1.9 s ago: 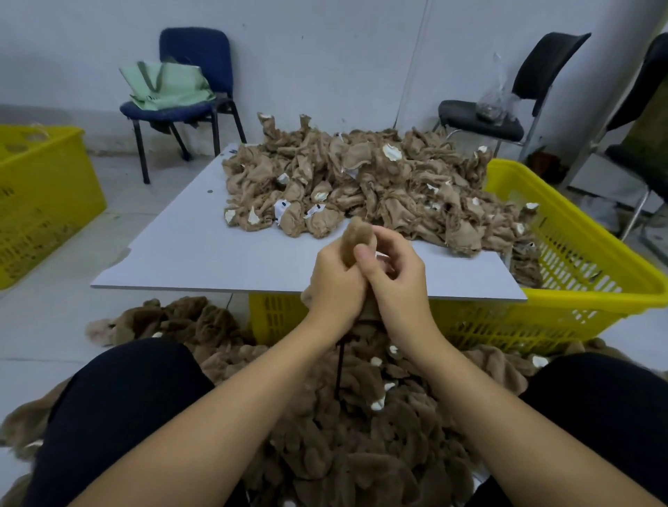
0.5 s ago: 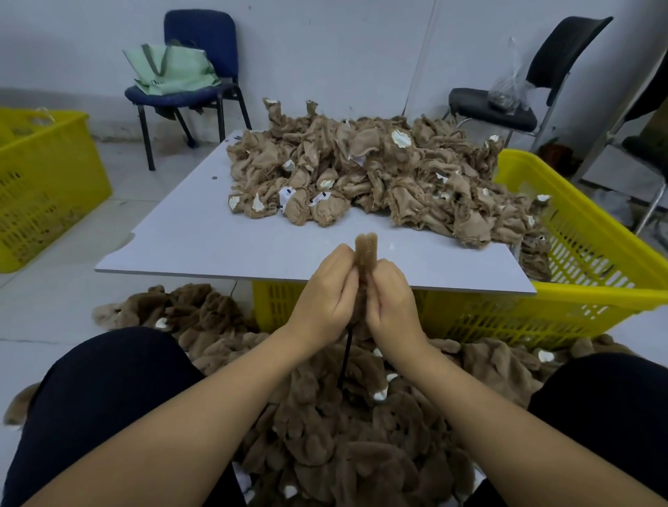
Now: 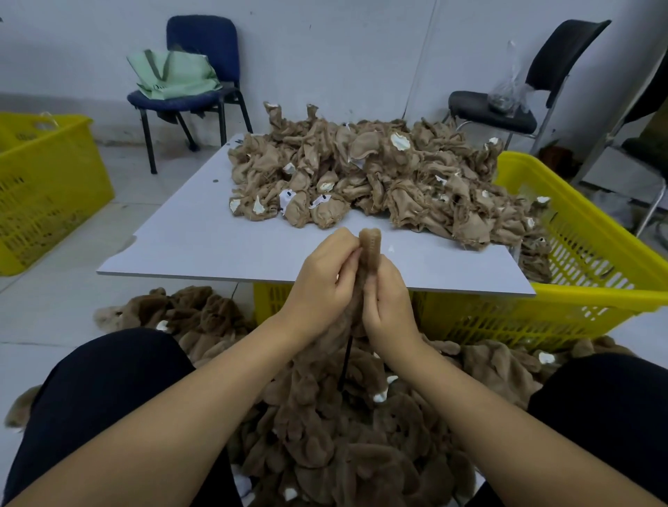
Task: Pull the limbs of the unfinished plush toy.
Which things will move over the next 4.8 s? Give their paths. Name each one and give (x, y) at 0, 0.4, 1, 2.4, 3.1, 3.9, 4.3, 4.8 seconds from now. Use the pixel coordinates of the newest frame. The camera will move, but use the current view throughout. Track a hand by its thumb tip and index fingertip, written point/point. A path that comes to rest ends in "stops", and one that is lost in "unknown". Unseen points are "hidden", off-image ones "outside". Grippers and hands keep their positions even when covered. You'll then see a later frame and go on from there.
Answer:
brown unstuffed plush toy: (361, 282) (364, 284) (366, 273) (358, 291) (346, 290) (366, 260) (363, 253) (350, 259)
left hand: (351, 245)/(357, 260) (359, 260)/(362, 276) (360, 243)/(365, 250) (372, 262)/(371, 276) (360, 272)/(344, 278) (365, 248)/(373, 251) (354, 238)/(349, 216) (355, 278)/(338, 258)
right hand: (369, 268)/(359, 266) (370, 276)/(360, 276) (367, 268)/(352, 263) (366, 284)/(351, 279) (343, 251)/(343, 251) (416, 261)/(357, 293) (374, 231)/(350, 238) (346, 257)/(345, 229)

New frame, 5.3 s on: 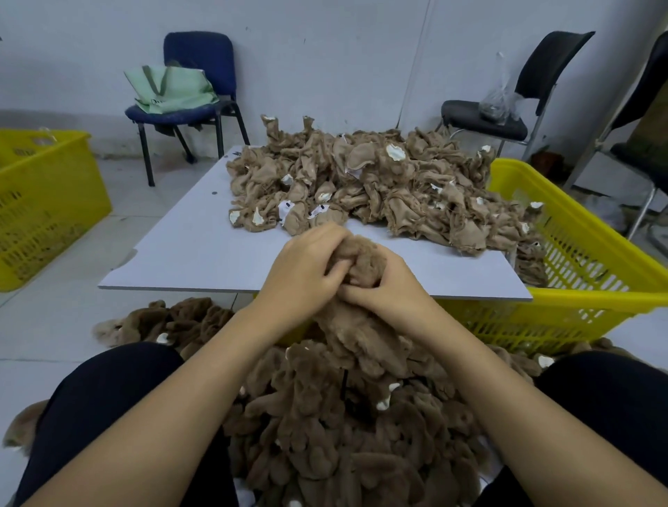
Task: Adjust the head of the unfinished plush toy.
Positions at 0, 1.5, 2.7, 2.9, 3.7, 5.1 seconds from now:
brown unstuffed plush toy: (358, 298) (321, 257) (362, 232) (360, 241) (362, 236) (366, 257)
left hand: (343, 259)/(347, 247) (260, 201)/(264, 202) (348, 246)/(348, 219) (361, 251)/(346, 234) (352, 247)/(346, 240) (364, 278)/(358, 288)
right hand: (337, 287)/(337, 260) (371, 233)/(355, 264) (385, 226)/(370, 224) (385, 237)/(371, 234) (392, 243)/(378, 233) (393, 283)/(392, 258)

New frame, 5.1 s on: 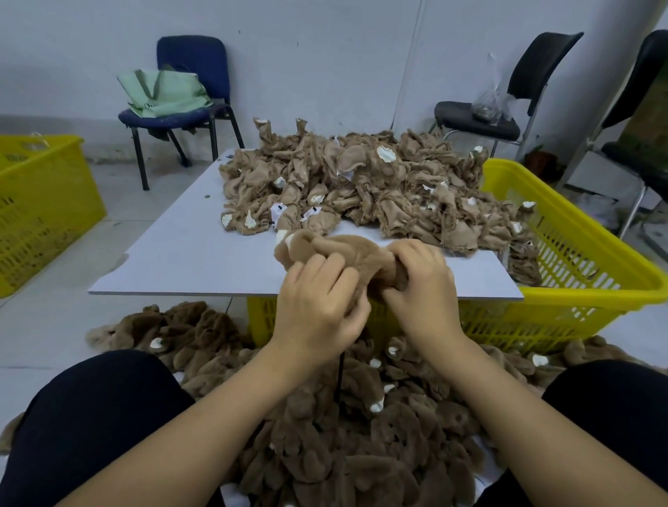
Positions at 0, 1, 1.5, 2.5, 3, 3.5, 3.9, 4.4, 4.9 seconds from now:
brown unstuffed plush toy: (355, 259) (353, 275) (354, 292) (359, 289) (355, 290) (353, 268) (359, 282) (343, 262) (347, 271)
left hand: (352, 280)/(346, 290) (331, 259)/(344, 235) (339, 289)/(339, 247) (355, 269)/(353, 241) (339, 274)/(350, 265) (335, 254)/(346, 265) (341, 278)/(340, 288) (351, 255)/(353, 290) (363, 242)/(349, 275)
right hand: (383, 284)/(381, 260) (379, 263)/(357, 235) (369, 289)/(352, 281) (366, 289)/(356, 300) (356, 296)/(353, 310) (372, 273)/(367, 274) (360, 294)/(358, 300) (356, 259)/(358, 271) (352, 282)/(352, 288)

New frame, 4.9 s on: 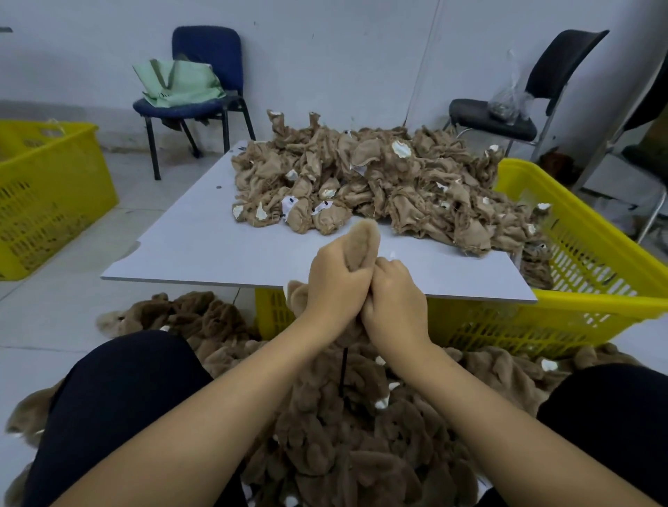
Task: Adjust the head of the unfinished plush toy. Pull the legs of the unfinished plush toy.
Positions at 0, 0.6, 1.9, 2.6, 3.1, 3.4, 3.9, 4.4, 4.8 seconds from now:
brown unstuffed plush toy: (357, 267) (360, 274) (328, 251) (330, 262) (316, 388) stops
brown unstuffed plush toy: (332, 213) (332, 213) (332, 213) (332, 213) (332, 213) (334, 212) (342, 218) (353, 217) (362, 210)
left hand: (377, 236)/(362, 269) (381, 231)/(368, 258) (313, 213)/(337, 216) (319, 206)/(309, 215) (344, 255)/(342, 261) (326, 228)/(323, 202) (342, 234)/(337, 233) (339, 220)/(344, 221) (349, 205)/(367, 193)
right hand: (363, 276)/(363, 283) (375, 289)/(373, 260) (347, 238)/(337, 242) (382, 237)/(370, 240) (347, 240)/(345, 230) (339, 234)/(332, 213) (351, 228)/(353, 224) (366, 222)/(378, 231) (366, 205)/(358, 200)

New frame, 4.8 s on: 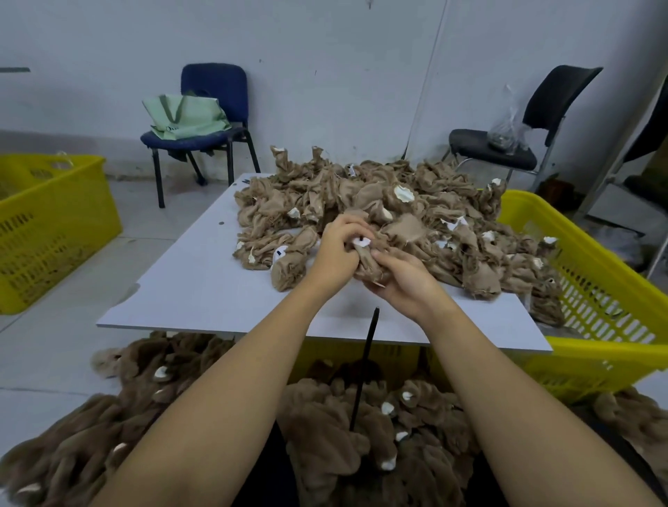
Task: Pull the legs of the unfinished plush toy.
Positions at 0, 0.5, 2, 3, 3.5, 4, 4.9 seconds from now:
brown unstuffed plush toy: (367, 259) (362, 270) (371, 268) (365, 262) (370, 283) (375, 285) (366, 302)
left hand: (354, 253)/(372, 241) (359, 261)/(344, 236) (381, 274)/(367, 260) (389, 309)/(376, 290) (373, 334)/(382, 318) (391, 302)/(380, 283) (388, 333)/(352, 305)
right hand: (371, 252)/(362, 247) (386, 271)/(368, 255) (387, 273)/(351, 266) (396, 296)/(377, 279) (349, 313)/(373, 303) (356, 318)/(361, 306) (370, 304)/(366, 312)

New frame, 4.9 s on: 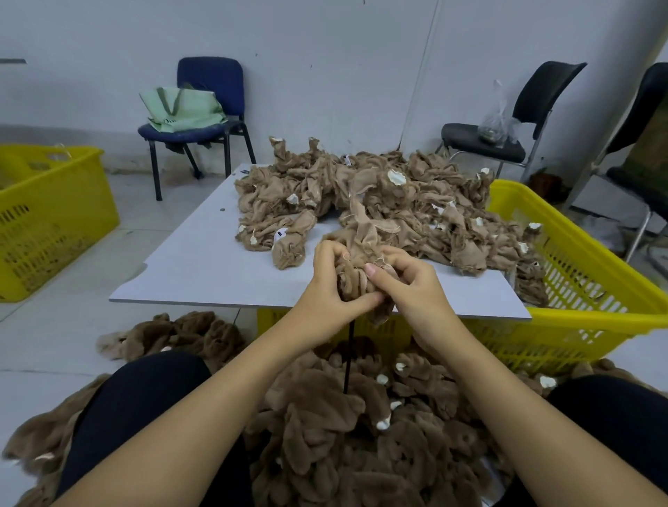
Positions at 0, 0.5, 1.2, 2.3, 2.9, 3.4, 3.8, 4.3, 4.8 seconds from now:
brown unstuffed plush toy: (362, 261) (366, 251) (364, 255) (364, 272) (368, 286) (372, 300) (373, 286) (370, 292) (372, 294)
left hand: (382, 290)/(350, 267) (376, 267)/(363, 245) (376, 282)/(358, 263) (356, 284)/(357, 275) (365, 295)/(364, 288) (379, 278)/(377, 284) (370, 301)/(359, 278) unknown
right hand: (366, 267)/(362, 274) (369, 279)/(361, 263) (378, 254)/(364, 252) (364, 267)/(371, 274) (366, 297)/(360, 282) (361, 253)/(361, 265) (340, 277)/(334, 273) (339, 300)/(334, 299) (338, 303)/(338, 297)

